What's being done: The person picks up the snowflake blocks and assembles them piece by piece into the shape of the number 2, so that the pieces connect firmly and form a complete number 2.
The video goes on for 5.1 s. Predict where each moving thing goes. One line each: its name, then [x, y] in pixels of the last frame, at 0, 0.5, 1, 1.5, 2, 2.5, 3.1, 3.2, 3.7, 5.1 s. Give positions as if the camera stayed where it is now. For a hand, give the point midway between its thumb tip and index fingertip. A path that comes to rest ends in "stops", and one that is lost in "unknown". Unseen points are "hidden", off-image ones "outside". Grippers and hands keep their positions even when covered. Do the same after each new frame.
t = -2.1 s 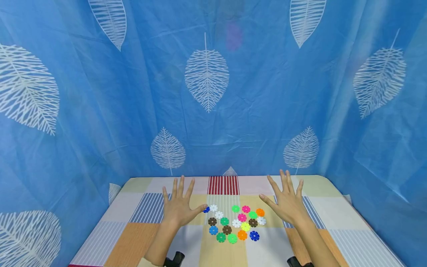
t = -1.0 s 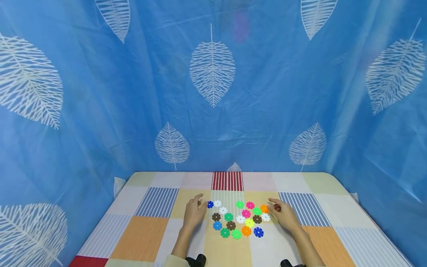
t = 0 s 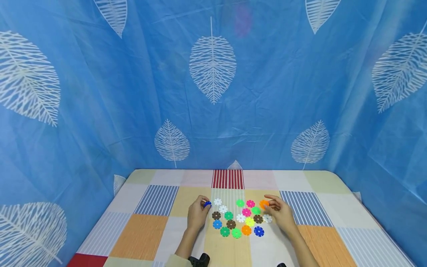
dark blue snowflake block: [207, 204] [229, 198] [234, 200] [231, 205] [231, 206] [229, 213] [230, 216] [230, 217] [230, 221] [226, 221]
orange snowflake block: [264, 204] [247, 201] [242, 202] [238, 206] [237, 206] [234, 208] [233, 211] [233, 211] [235, 216] [228, 214]
white snowflake block: [267, 218] hidden hidden hidden hidden [267, 219] [264, 205] [256, 205] [242, 213] [231, 207]
left hand: [210, 203] [232, 194] [237, 198] [235, 202] [235, 203] [231, 207] [232, 211] [232, 211] [235, 217] [231, 212]
right hand: [266, 205] [249, 201] [244, 204] [239, 210] [240, 209] [266, 214] [264, 207] [257, 206] [243, 212] [260, 208]

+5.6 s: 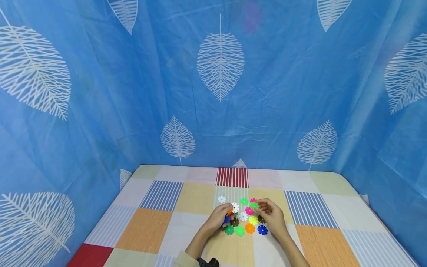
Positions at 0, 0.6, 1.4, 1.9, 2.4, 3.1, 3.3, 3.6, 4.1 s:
light green snowflake block: [254, 206] [244, 209] [240, 213] [238, 206] hidden hidden hidden hidden hidden
brown snowflake block: [262, 220] hidden hidden hidden [262, 217] [246, 208] stops
right hand: [258, 208] [247, 211] [244, 215] [252, 206] [261, 216] [249, 207] stops

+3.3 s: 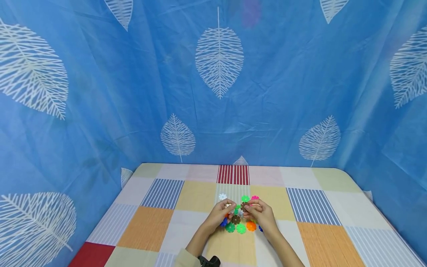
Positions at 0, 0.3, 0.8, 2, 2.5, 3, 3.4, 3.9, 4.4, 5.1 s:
dark blue snowflake block: [223, 222] [223, 222] [224, 225] [226, 226] [223, 222] [228, 232] [227, 234] [226, 233] [237, 232] [235, 238]
orange snowflake block: [227, 216] [227, 216] [228, 218] [227, 218] [220, 214] [228, 224] [227, 225] [227, 225] [233, 226] [231, 232]
white snowflake block: [228, 207] [228, 207] [229, 208] hidden [218, 206] [230, 217] [230, 218] [230, 217] [227, 219] [227, 224]
light green snowflake block: hidden hidden hidden hidden [221, 200] [234, 211] [234, 212] [233, 212] [229, 211] [230, 215]
brown snowflake block: [245, 206] [244, 208] [245, 206] [237, 201] [225, 194] [238, 205] [238, 207] [238, 206] [229, 205] hidden
yellow snowflake block: [254, 218] [254, 218] [254, 218] [254, 218] [256, 214] [247, 206] [245, 207] [242, 206] [235, 200] [241, 206]
white snowflake block: [244, 214] [244, 214] [244, 214] [244, 214] [244, 214] [244, 214] [244, 214] [244, 214] [244, 214] [247, 205]
left hand: [237, 207] [237, 208] [238, 209] [235, 206] [226, 197] [239, 207] [240, 208] [239, 207] [237, 201] [241, 209]
right hand: [248, 206] [247, 207] [249, 206] [257, 208] [257, 215] [250, 207] [249, 211] [246, 208] [246, 215] [249, 203]

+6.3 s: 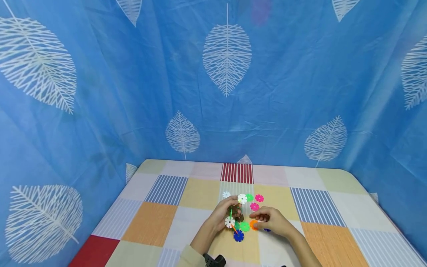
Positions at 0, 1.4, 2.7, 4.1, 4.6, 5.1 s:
dark blue snowflake block: [239, 236] [241, 246] [215, 216] [240, 243] stops
orange snowflake block: [235, 229] [236, 239] [208, 214] [235, 237] stops
white snowflake block: [230, 222] [231, 232] [202, 209] [229, 231] stops
light green snowflake block: [231, 214] [232, 223] [200, 201] [229, 222] stops
yellow snowflake block: hidden [238, 211] [202, 188] [233, 209] stops
white snowflake block: [242, 199] [244, 207] [206, 182] [239, 204] stops
orange snowflake block: [254, 225] [250, 208] [213, 180] [245, 205] stops
brown snowflake block: hidden hidden [225, 208] [259, 205] [255, 204] [253, 206]
light blue snowflake block: hidden hidden [227, 219] [262, 218] [262, 218] hidden
left hand: [242, 202] [243, 209] [207, 183] [242, 206] stops
right hand: [253, 221] [252, 210] [229, 211] [262, 207] [257, 202] [256, 205]

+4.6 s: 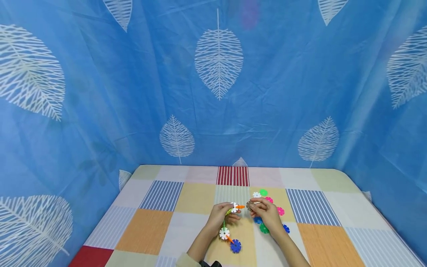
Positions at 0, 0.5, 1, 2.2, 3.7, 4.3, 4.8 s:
dark blue snowflake block: [236, 246] [236, 247] [235, 246] [243, 234] [253, 249] [251, 252] [248, 251]
orange snowflake block: [230, 240] [231, 240] [229, 240] [237, 232] [245, 248] [243, 251] [240, 250]
white snowflake block: [224, 234] [225, 234] [224, 234] [229, 230] [237, 248] [235, 249] [232, 247]
light green snowflake block: [224, 224] [225, 225] [224, 225] [224, 222] [231, 240] [229, 242] [227, 241]
brown snowflake block: hidden hidden hidden [223, 215] [225, 234] [224, 235] [222, 235]
yellow snowflake block: [230, 211] [231, 212] hidden [223, 209] [226, 226] stops
white snowflake block: [234, 208] [235, 208] [234, 209] [224, 201] [228, 219] stops
orange snowflake block: [241, 207] [241, 208] [241, 210] [228, 198] [232, 213] [232, 213] [229, 212]
brown snowflake block: [250, 205] [249, 208] [247, 209] [233, 192] [236, 209] [236, 210] [233, 208]
light blue snowflake block: [258, 220] hidden hidden [258, 218] [244, 207] [243, 210] [240, 207]
left hand: [238, 207] [238, 208] [237, 208] [226, 201] [238, 211] [238, 212] [236, 209]
right hand: [252, 204] [251, 207] [250, 209] [259, 220] [247, 211] [245, 214] [246, 208]

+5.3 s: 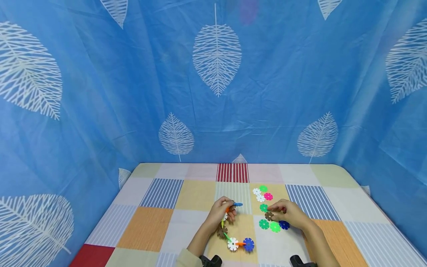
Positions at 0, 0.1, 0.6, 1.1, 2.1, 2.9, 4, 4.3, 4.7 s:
brown snowflake block: [269, 216] [269, 215] [268, 214] [247, 207] [246, 208] stops
dark green snowflake block: [264, 224] [264, 224] [264, 224] [264, 224] [264, 224] [259, 212] [252, 210] stops
right hand: [271, 214] [271, 215] [268, 215] [250, 203] [249, 206] [260, 213] [254, 213] [257, 210] [281, 221]

